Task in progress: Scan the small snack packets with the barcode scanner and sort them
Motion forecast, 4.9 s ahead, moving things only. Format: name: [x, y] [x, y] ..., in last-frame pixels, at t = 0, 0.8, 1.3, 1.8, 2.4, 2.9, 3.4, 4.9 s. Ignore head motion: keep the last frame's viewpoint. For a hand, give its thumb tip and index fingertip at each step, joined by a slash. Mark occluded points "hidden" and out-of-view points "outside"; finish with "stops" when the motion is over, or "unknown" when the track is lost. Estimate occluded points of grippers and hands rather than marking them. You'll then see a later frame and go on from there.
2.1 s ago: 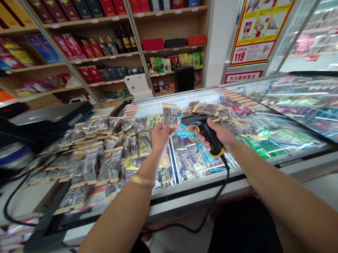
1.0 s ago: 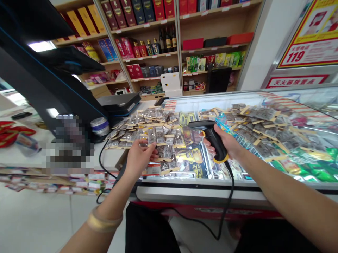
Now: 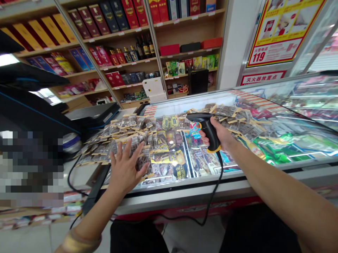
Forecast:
black and yellow barcode scanner: [208, 128] [222, 127] [218, 130] [217, 133] [190, 130] [184, 136] [198, 128] [250, 146]
small clear snack packet with tan edges: [183, 124] [184, 120] [179, 122] [180, 123] [129, 128] [123, 139] hidden hidden
left hand: [145, 160]/[143, 143] [188, 125]/[178, 125] [178, 127]/[180, 125] [179, 127]/[180, 125] [126, 127]/[126, 121] [120, 135]/[123, 135] unknown
right hand: [208, 114]/[199, 126] [221, 113]/[211, 124] [215, 117]/[210, 130] [213, 120]/[211, 134] [189, 117]/[184, 131] [182, 123]/[176, 135] [199, 114]/[189, 128] [250, 134]/[235, 145]

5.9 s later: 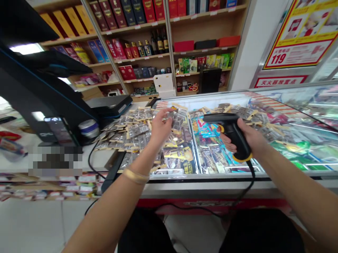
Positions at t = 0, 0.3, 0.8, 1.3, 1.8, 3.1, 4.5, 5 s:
black and yellow barcode scanner: [233, 132] [197, 127] [200, 128] [274, 126] [289, 141] [262, 148] [202, 132] [236, 117]
small clear snack packet with tan edges: [177, 118] [136, 118] [137, 122] hidden hidden hidden hidden hidden
small clear snack packet with tan edges: hidden hidden hidden [248, 142] [249, 139] [218, 129] hidden hidden
left hand: [171, 120]/[174, 112] [132, 117]/[131, 109] [130, 117]/[129, 111] [212, 124]/[210, 119] [240, 136]/[229, 129] [211, 130]/[208, 127] unknown
right hand: [237, 119]/[222, 132] [197, 114]/[190, 127] [199, 113]/[192, 126] [284, 110]/[259, 123] [304, 128]/[269, 133] [260, 135]/[245, 146] [201, 118]/[193, 130] [240, 103]/[226, 115]

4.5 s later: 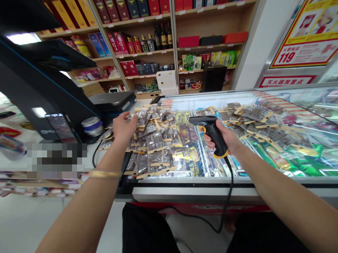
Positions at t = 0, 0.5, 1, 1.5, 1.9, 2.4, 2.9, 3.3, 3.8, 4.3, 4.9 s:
black and yellow barcode scanner: [213, 133] [251, 118] [245, 124] [241, 127] [240, 132] [241, 133] [233, 127] [208, 128] [245, 121] [280, 145] [282, 150]
small clear snack packet with tan edges: hidden [205, 111] [205, 111] [201, 116] [203, 120] [203, 120] [185, 118] [172, 117] hidden hidden hidden
small clear snack packet with tan edges: hidden hidden hidden hidden hidden hidden hidden hidden [227, 137] [234, 140] [230, 133]
right hand: [213, 118]/[204, 131] [256, 103]/[239, 116] [250, 108]/[232, 119] [243, 113]/[231, 126] [239, 117]/[228, 129] [238, 118]/[229, 131] [232, 111]/[219, 124] [209, 113]/[198, 124] [248, 106]/[231, 117] [290, 131]/[261, 138] [294, 137]/[262, 145]

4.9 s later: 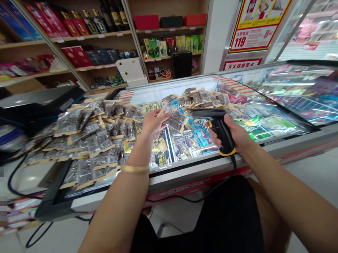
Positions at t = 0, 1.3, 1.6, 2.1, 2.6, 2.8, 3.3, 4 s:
black and yellow barcode scanner: [220, 128] [173, 119] [166, 125] [168, 125] [169, 125] [168, 125] [170, 121] [188, 103]
small clear snack packet with tan edges: [176, 120] [136, 116] [140, 130] [136, 135] [136, 135] [136, 135] [136, 135] hidden
left hand: [174, 115]/[166, 112] [141, 121]/[141, 115] [147, 134]/[144, 124] [91, 135]/[63, 122] [111, 152]/[84, 134] [110, 150]/[84, 133] [103, 136]/[76, 117] [166, 101]/[163, 100]
right hand: [225, 115]/[208, 126] [168, 102]/[162, 120] [163, 110]/[155, 124] [165, 111]/[157, 124] [168, 113]/[159, 124] [167, 112]/[158, 124] [171, 106]/[162, 120] [192, 87]/[180, 101]

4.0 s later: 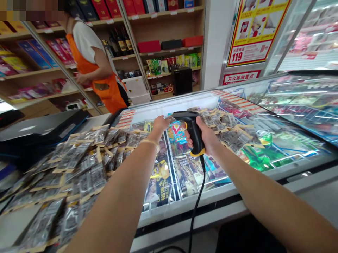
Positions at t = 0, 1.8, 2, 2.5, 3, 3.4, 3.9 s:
black and yellow barcode scanner: [193, 129] [158, 147] [156, 152] [200, 144] [256, 154] [261, 155] [264, 156]
small clear snack packet with tan edges: [170, 118] [81, 146] [80, 151] hidden hidden hidden hidden
small clear snack packet with tan edges: hidden hidden hidden hidden [210, 136] [211, 145] hidden
left hand: [169, 120]/[166, 119] [87, 142]/[84, 137] [89, 148]/[85, 142] [137, 130]/[135, 119] [209, 133]/[206, 137] [204, 145]/[204, 140] unknown
right hand: [196, 112]/[183, 126] [152, 129]/[144, 145] [151, 135]/[141, 150] [202, 124]/[188, 142] [266, 139]/[245, 150] [276, 143]/[248, 151] [282, 146]/[251, 153]

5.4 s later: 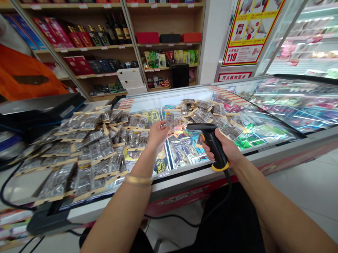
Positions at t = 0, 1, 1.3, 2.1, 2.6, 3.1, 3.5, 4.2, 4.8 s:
black and yellow barcode scanner: [212, 142] [151, 137] [145, 141] [213, 135] [212, 138] [209, 140] [209, 140] [157, 135] [148, 140]
small clear snack packet with tan edges: [174, 121] [61, 143] [64, 149] hidden hidden hidden hidden hidden hidden
small clear snack packet with tan edges: hidden hidden [165, 133] [175, 129] [173, 121] [168, 121] [169, 121] [57, 125] [63, 137]
left hand: [172, 128]/[170, 124] [51, 148]/[57, 141] [58, 149]/[60, 139] [166, 126]/[166, 121] [174, 126]/[172, 124] [170, 122]/[170, 120] [170, 122]/[170, 120] [55, 122]/[60, 117] [56, 136]/[64, 135]
right hand: [214, 127]/[201, 139] [148, 121]/[144, 137] [141, 124]/[137, 140] [216, 120]/[204, 132] [212, 124]/[200, 134] [211, 127]/[198, 137] [210, 127]/[199, 139] [154, 121]/[152, 136] [142, 125]/[141, 139]

